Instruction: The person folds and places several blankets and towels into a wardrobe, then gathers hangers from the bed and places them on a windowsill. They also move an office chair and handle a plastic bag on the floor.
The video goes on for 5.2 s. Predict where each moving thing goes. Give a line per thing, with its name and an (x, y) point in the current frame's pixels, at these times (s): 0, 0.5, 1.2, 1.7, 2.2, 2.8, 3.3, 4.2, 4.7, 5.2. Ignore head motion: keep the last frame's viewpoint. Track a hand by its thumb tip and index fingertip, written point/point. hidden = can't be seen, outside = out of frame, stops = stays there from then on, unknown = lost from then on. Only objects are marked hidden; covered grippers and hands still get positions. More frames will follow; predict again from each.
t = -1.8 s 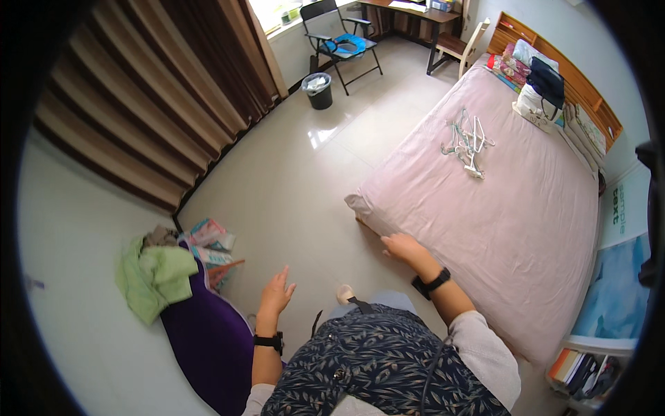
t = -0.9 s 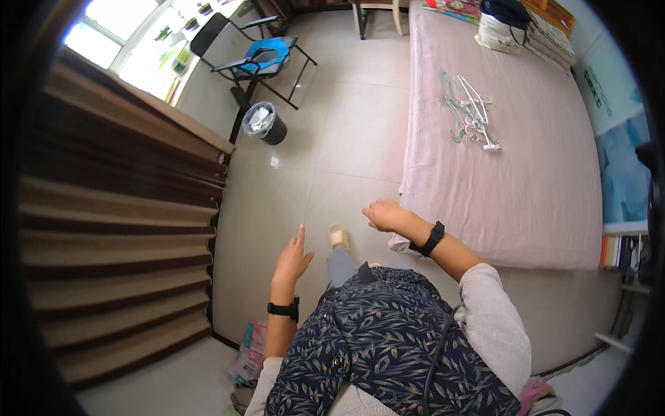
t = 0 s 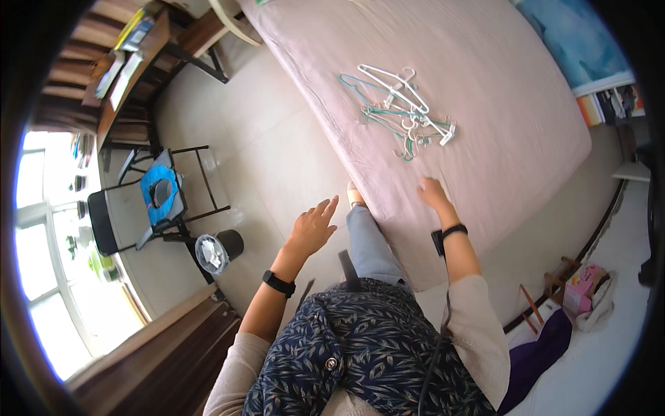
white plastic hanger: (395, 86) (395, 88) (356, 105) (330, 105) (340, 113) (332, 115) (341, 110) hidden hidden hidden
blue wire hanger: (372, 96) (372, 96) (372, 96) (371, 98) (351, 109) (349, 128) (355, 125) (371, 132) (354, 130) (363, 126)
white clip hangers: (418, 116) (418, 116) (418, 116) (418, 116) (418, 116) (415, 116) (411, 121) (352, 130) (344, 128) (352, 123)
bunch of pink and green wire hangers: (403, 128) (403, 128) (403, 128) (403, 128) (403, 128) (403, 128) (403, 128) (403, 128) (404, 133) (380, 130)
left hand: (332, 229)/(336, 197) (362, 152)/(369, 126) (367, 104)/(366, 109) (333, 103)/(340, 109) (344, 114)/(347, 124) (343, 122)/(342, 133) (351, 120)/(350, 130) (367, 137)/(365, 141) (356, 136)/(355, 137) (365, 133)/(363, 135)
right hand: (416, 189)/(419, 179) (418, 116)/(429, 110) (385, 144)/(386, 135) (391, 116)/(390, 113) (363, 143)/(361, 137) (427, 125)/(430, 120) (428, 141)/(430, 136) (371, 152)/(369, 157) (414, 148)/(415, 147) (375, 139)/(370, 137)

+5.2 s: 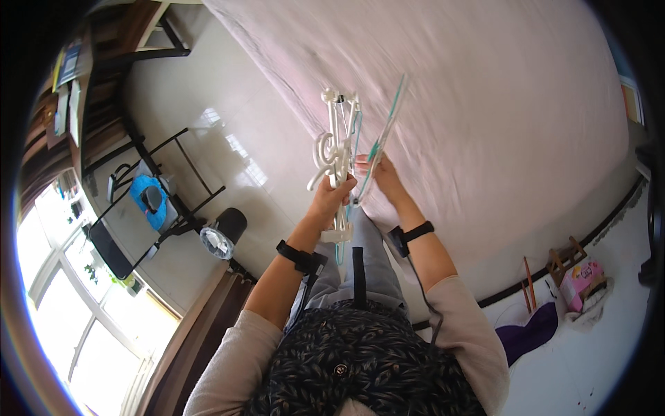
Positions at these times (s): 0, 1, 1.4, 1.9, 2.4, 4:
blue wire hanger: (351, 166) (155, 247) (112, 262) (82, 240) (67, 207) (52, 187)
white clip hangers: (337, 161) (150, 242) (107, 261) (84, 248) (70, 211) (53, 193)
bunch of pink and green wire hangers: (379, 146) (178, 250) (132, 240) (94, 210) (69, 187) (52, 186)
left hand: (354, 180)/(352, 180) (173, 232)/(173, 228) (119, 257)/(125, 256) (90, 240)/(97, 241) (78, 201)/(83, 203) (53, 179)/(56, 179)
right hand: (371, 161)/(366, 156) (181, 240)/(187, 240) (131, 237)/(137, 239) (96, 212)/(102, 211) (73, 187)/(76, 187) (54, 183)/(58, 179)

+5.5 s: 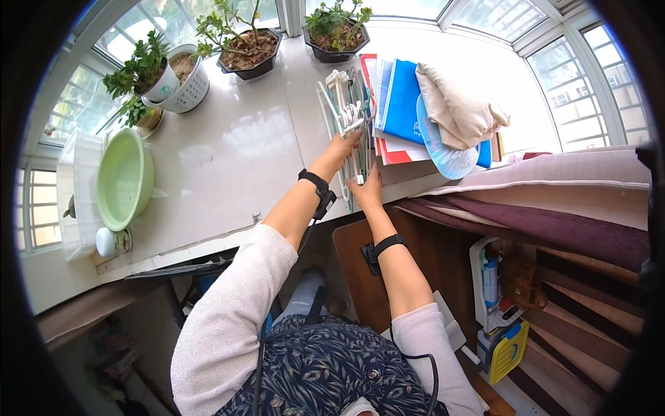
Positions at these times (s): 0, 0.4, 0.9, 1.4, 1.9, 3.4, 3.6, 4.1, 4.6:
white clip hangers: (348, 116) (349, 124) (349, 127) (345, 119) (343, 118) (336, 147) stops
left hand: (360, 131)/(357, 130) (361, 150)/(334, 129) (365, 165)/(341, 142) (353, 160)/(338, 136) (345, 172)/(343, 145) (339, 302)/(327, 282) (334, 334)/(322, 316) (282, 379)/(273, 366) (240, 407)/(233, 398)
right hand: (346, 182)/(376, 161) (352, 196)/(385, 177) (362, 213)/(388, 196) (356, 180)/(367, 162) (354, 177)/(364, 162) (336, 292)/(331, 273) (333, 326)/(322, 314) (283, 372)/(278, 368) (238, 392)/(239, 384)

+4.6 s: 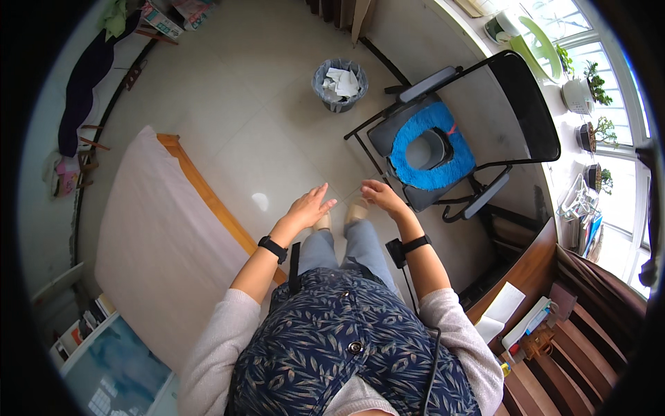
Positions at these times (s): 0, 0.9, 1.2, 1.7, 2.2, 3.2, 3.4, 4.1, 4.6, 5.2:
black padded seat lid: hidden (408, 83) (409, 90) (401, 56) (404, 80) (405, 155) (405, 155) (416, 151) (411, 159) (404, 156)
left hand: (335, 201)/(325, 182) (354, 73)/(350, 65) (340, 87)/(336, 80) (352, 59)/(349, 56) (387, 75)/(389, 76) (380, 138)/(387, 129) (391, 119)/(401, 114) (402, 106)/(404, 83) (391, 108)/(392, 83) (391, 102)/(388, 73)
right hand: (363, 188)/(362, 183) (400, 89)/(397, 99) (410, 97)/(412, 104) (401, 72)/(401, 77) (381, 115)/(385, 118) (393, 169)/(385, 174) (394, 172)/(387, 178) (409, 171)/(421, 175) (390, 164)/(408, 165) (399, 156)/(418, 169)

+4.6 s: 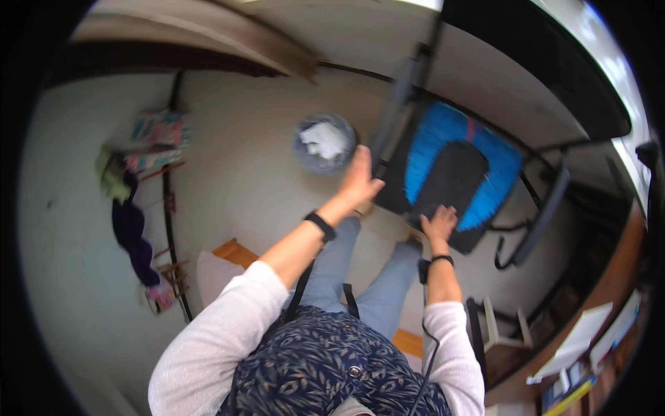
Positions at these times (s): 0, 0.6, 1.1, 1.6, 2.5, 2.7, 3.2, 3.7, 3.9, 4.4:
black commode chair with blue seat cover: (460, 166) (460, 166) (457, 160) (445, 185) (418, 260) (431, 286) (448, 291) (446, 262) stops
black padded seat lid: (449, 184) (441, 183) (429, 197) stops
left hand: (379, 182)/(362, 147) (377, 170)/(350, 136) (383, 138)/(369, 116) (365, 174)/(355, 158) (296, 284)/(278, 257) (326, 338)/(303, 321) (385, 351)/(367, 349) (410, 326)/(396, 327) (409, 320)/(393, 320) (396, 316)/(379, 313)
right hand: (423, 216)/(445, 205) (428, 205)/(457, 206) (524, 212)/(539, 213) (518, 234)/(525, 232) (548, 282)/(559, 268) (563, 267)/(571, 249) (549, 236)/(550, 212) (516, 198)/(513, 180) (518, 203)/(516, 183) (529, 231)/(531, 210)

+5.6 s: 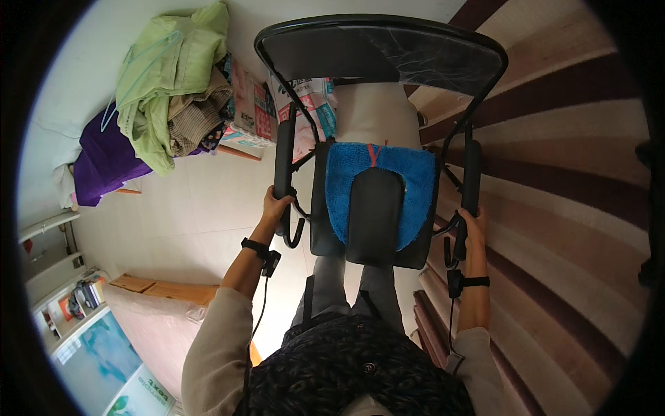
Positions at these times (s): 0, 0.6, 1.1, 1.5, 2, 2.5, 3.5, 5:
black commode chair with blue seat cover: (377, 192) (381, 152) (373, 121) (376, 125) (379, 131) stops
pink and teal printed plastic bag: (309, 114) (309, 114) (309, 114) (309, 114) (309, 114) (309, 114) (301, 126) (305, 224)
left hand: (293, 197)/(283, 186) (296, 164)/(285, 156) (300, 126)/(291, 127) (304, 128)/(286, 129) (340, 282)/(338, 264) (259, 317)/(245, 296) (258, 206)/(253, 191) (250, 251)/(263, 254)
right hand: (460, 207)/(468, 202) (463, 157)/(470, 155) (452, 119)/(457, 119) (450, 114)/(458, 115) (403, 240)/(392, 231) (316, 242)/(310, 233) (296, 138)/(299, 140) (387, 224)/(383, 211)

